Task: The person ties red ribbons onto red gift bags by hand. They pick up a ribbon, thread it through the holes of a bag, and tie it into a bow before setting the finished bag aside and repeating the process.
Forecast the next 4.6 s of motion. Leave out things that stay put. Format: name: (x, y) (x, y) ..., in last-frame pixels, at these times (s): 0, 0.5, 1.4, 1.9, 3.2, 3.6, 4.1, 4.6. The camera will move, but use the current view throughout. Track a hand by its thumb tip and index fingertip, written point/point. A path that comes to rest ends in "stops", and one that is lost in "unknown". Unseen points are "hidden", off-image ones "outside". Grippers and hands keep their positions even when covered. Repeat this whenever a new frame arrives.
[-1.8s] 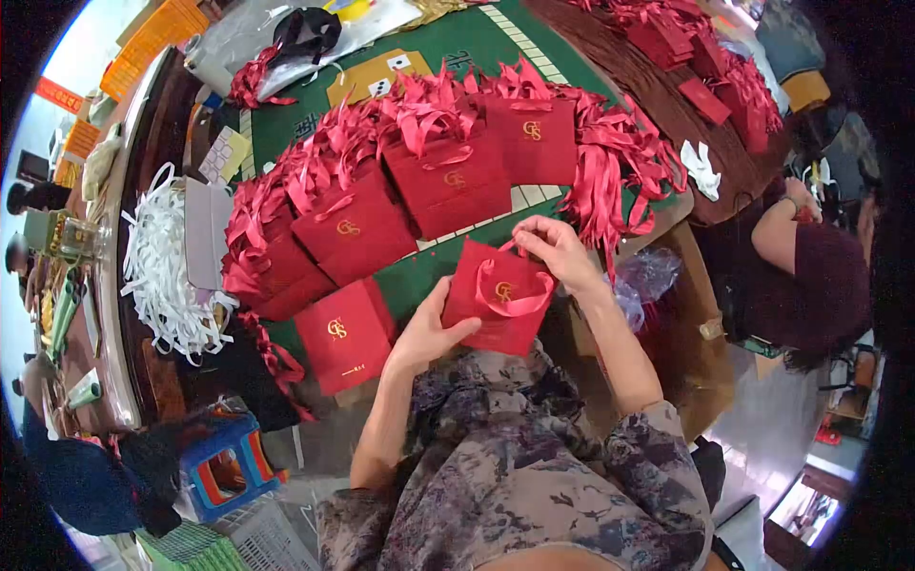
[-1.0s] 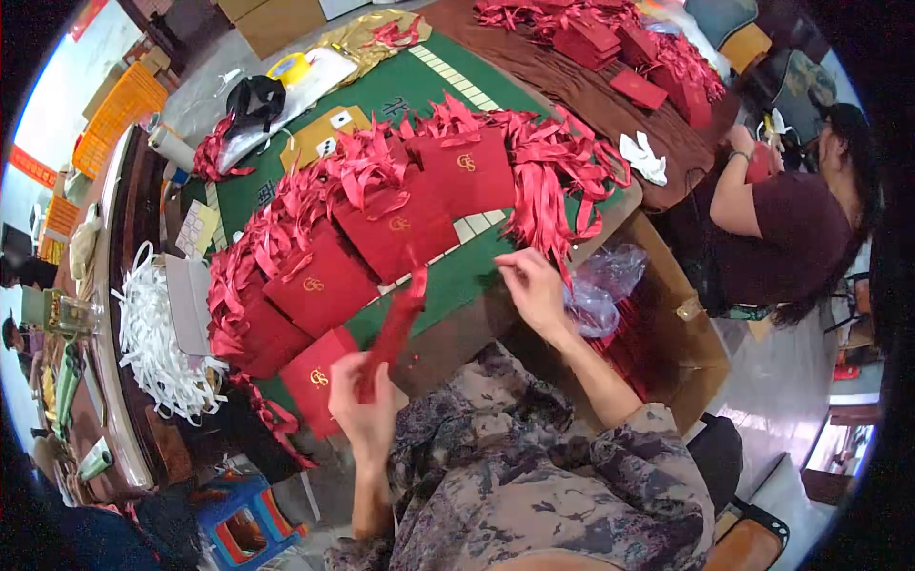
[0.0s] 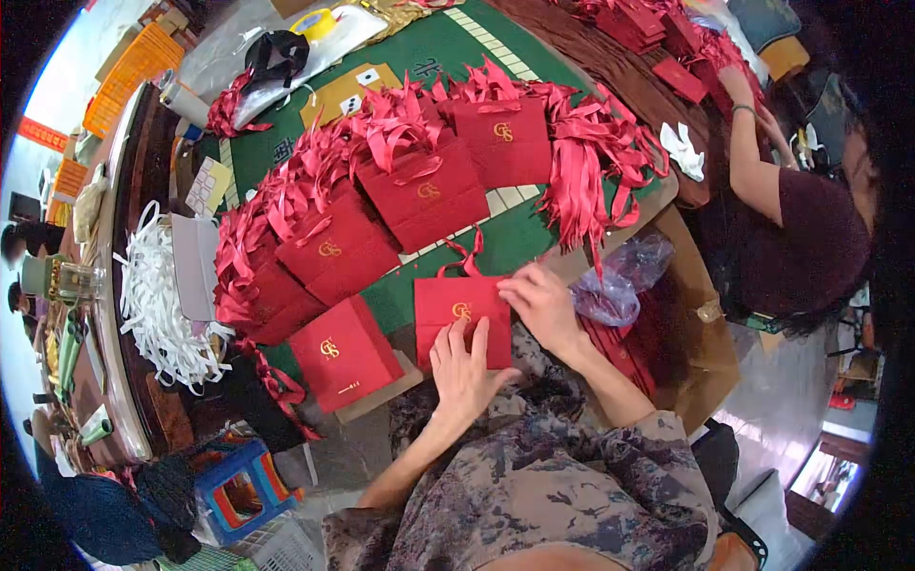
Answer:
red gift bag with gold logo: (462, 323) (474, 331) (467, 339) (470, 342) (472, 342) (469, 343) (462, 334) (450, 323)
red satin ribbon: (553, 257) (538, 283) (551, 265) (544, 273) (553, 266) (548, 268) (490, 314) (515, 313)
left hand: (511, 371)/(486, 319) (482, 319)/(473, 285) (462, 319)/(448, 299) (467, 319)/(460, 302) (470, 326)/(474, 321) (474, 323)/(470, 319) (451, 303)/(437, 301) (494, 313)/(491, 293)
right hand: (506, 295)/(507, 284) (528, 293)/(522, 281) (509, 305)/(511, 299) (484, 314)/(490, 308) (487, 314)/(492, 307) (474, 300)/(477, 298) (497, 310)/(501, 288) (502, 324)/(517, 313)

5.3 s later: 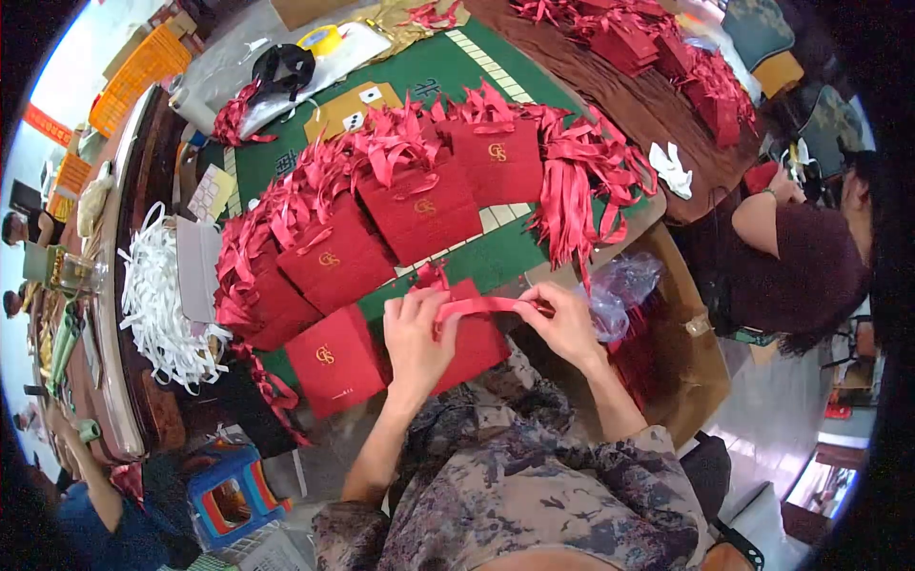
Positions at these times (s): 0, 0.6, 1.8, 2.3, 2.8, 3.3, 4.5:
red gift bag with gold logo: (463, 338) (432, 332) (453, 334) (460, 333) (464, 332) (459, 352) (469, 341)
red satin ribbon: (486, 305) (473, 315) (427, 310) (430, 307) (437, 307) (479, 348) (469, 304)
left hand: (451, 311)/(446, 297) (477, 333)/(484, 324) (413, 332)/(410, 321) (416, 325)/(417, 321) (423, 328)/(421, 321) (442, 342)/(442, 338) (451, 289)/(440, 285)
right hand: (517, 305)/(526, 301) (483, 329)/(474, 317) (432, 333)/(436, 324) (429, 330)/(438, 322) (435, 328)/(439, 318) (452, 329)/(457, 320) (480, 280)/(494, 270)

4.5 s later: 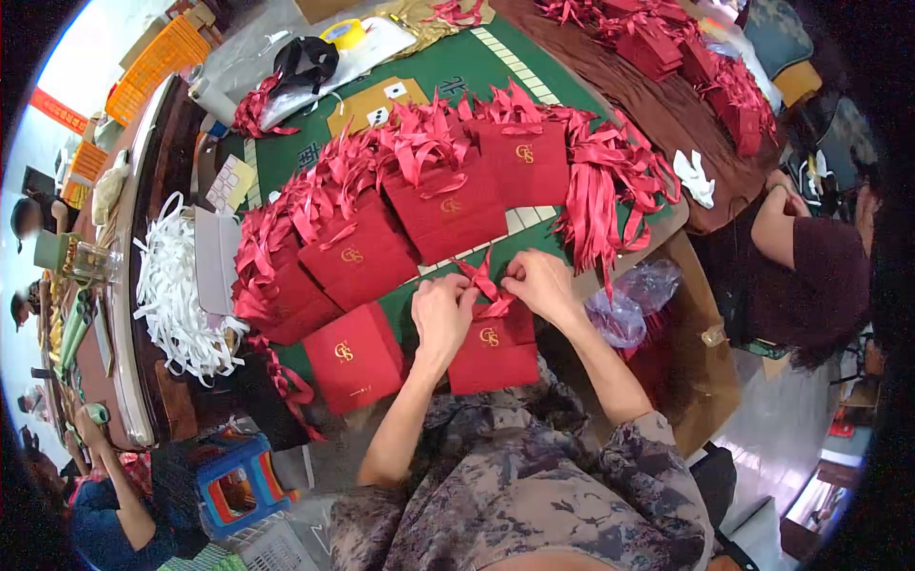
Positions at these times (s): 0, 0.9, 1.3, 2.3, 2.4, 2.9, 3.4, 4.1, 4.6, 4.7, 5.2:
red gift bag with gold logo: (490, 343) (492, 337) (505, 329) (561, 137) (541, 141) (523, 156) stops
red gift bag with gold logo: (350, 358) (350, 358) (350, 358) (350, 358) (350, 358) (350, 358) (362, 362) (427, 354) (479, 345) stops
red satin ribbon: (479, 273) (481, 276) (521, 273) (577, 87) (558, 90) hidden hidden hidden hidden hidden hidden
red satin ribbon: (492, 305) (497, 322) (516, 305) (568, 109) (549, 111) hidden hidden hidden hidden hidden hidden
red satin ribbon: hidden hidden hidden hidden hidden hidden hidden (578, 258) (561, 279) stops
left hand: (474, 290)/(463, 285) (477, 292)/(472, 282) (493, 332)/(480, 297) (493, 284)/(479, 252) (489, 304)/(482, 277) (468, 338)/(469, 322) (360, 336)/(343, 316) (413, 318)/(409, 317) (476, 313)/(469, 296) (475, 313)/(468, 296) (479, 319)/(477, 302)
right hand: (503, 282)/(518, 273) (496, 280)/(494, 278) (531, 245)/(528, 243) (600, 136)/(606, 128) (572, 137)/(576, 122) (582, 221)/(578, 209) (583, 273)/(577, 260) (543, 302)/(541, 295) (497, 319)/(502, 310) stops

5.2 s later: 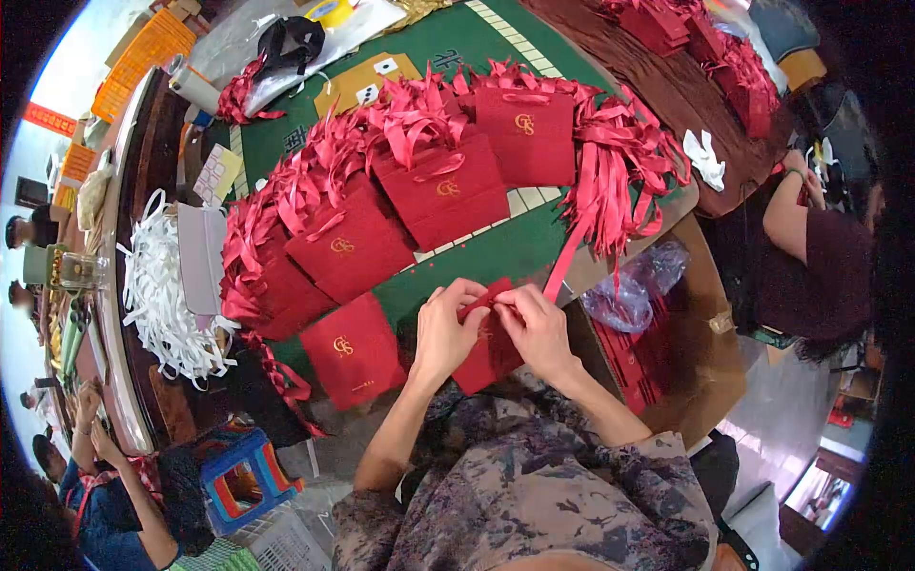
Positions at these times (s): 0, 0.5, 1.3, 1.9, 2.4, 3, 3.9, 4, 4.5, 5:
red gift bag with gold logo: (486, 338) (493, 340) (492, 340) (495, 346) (480, 339) (468, 324) (454, 320) stops
red satin ribbon: (560, 268) (562, 267) (563, 271) (574, 257) (575, 259) (517, 308) (506, 313) (498, 323) (484, 303) (460, 288)
left hand: (481, 310)/(478, 292) (483, 309)/(485, 297) (474, 311)/(475, 301) (485, 317)/(482, 308) (495, 317)/(497, 312) (456, 282)/(446, 276) (479, 321)/(473, 305) (494, 331)/(490, 308) (481, 333)/(484, 333) (414, 308)/(409, 289)
right hand: (501, 307)/(504, 300) (499, 307)/(503, 301) (491, 307)/(502, 298) (503, 301)/(513, 295) (499, 303)/(503, 301) (537, 330)/(547, 319) (537, 316)/(546, 310) (523, 329)/(527, 317) (493, 336)/(489, 327) (457, 314)/(449, 302)

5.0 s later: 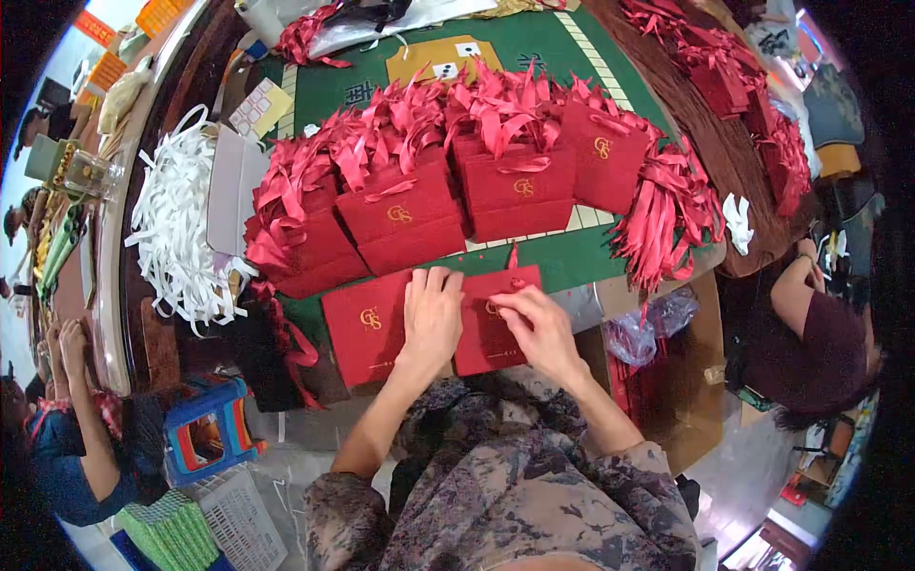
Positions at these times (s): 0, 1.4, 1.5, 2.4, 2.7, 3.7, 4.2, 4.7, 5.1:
red gift bag with gold logo: (496, 320) (521, 316) (521, 313) (510, 343) (505, 336) (507, 344) (509, 335) stops
red satin ribbon: (513, 287) (533, 285) (534, 285) (530, 370) (517, 365) (523, 350) stops
left hand: (457, 296)/(457, 276) (475, 300)/(472, 299) (475, 299)/(472, 297) (502, 324)/(504, 319) (493, 306)/(492, 301) (513, 285)/(502, 280) (510, 282)/(507, 272) (519, 286)/(513, 274) (517, 290)/(513, 279)
right hand: (504, 312)/(499, 298) (481, 311)/(496, 307) (486, 309)/(498, 307) (510, 318)/(511, 312) (501, 294)/(506, 296) (531, 293)/(551, 302) (534, 290)/(542, 285) (533, 291)/(537, 283) (532, 289)/(530, 274)

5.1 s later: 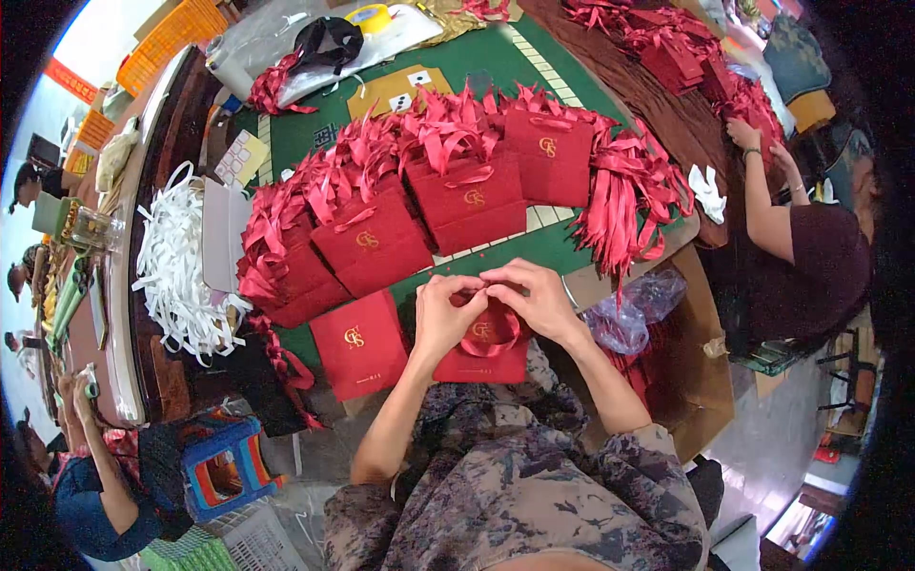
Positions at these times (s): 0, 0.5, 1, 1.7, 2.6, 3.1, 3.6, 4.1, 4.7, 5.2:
red gift bag with gold logo: (482, 335) (497, 326) (499, 354) (487, 315) (491, 335) (495, 336) (501, 335) (502, 340) (499, 350) (493, 352)
red satin ribbon: (490, 347) (514, 334) (536, 275) (537, 276) (516, 266) stops
red satin ribbon: hidden hidden hidden hidden (591, 233) (567, 264) (566, 265) (564, 259) (576, 247) (573, 247)
left hand: (481, 293)/(477, 283) (486, 302)/(468, 266) (482, 367)/(475, 319) (483, 348)/(486, 325) (505, 356)/(482, 316) (503, 320)/(499, 291) (502, 314)/(498, 297) (502, 319)/(504, 305) (503, 328)/(505, 318) (502, 325)/(497, 319)
right hand: (493, 289)/(489, 276) (518, 262)/(515, 262) (541, 231)/(538, 236) (593, 267)/(594, 259) (570, 272)/(571, 267) (530, 314)/(533, 306) (521, 312)/(525, 304) (514, 314)/(523, 310) (515, 306)/(515, 305) (493, 309)/(497, 306)

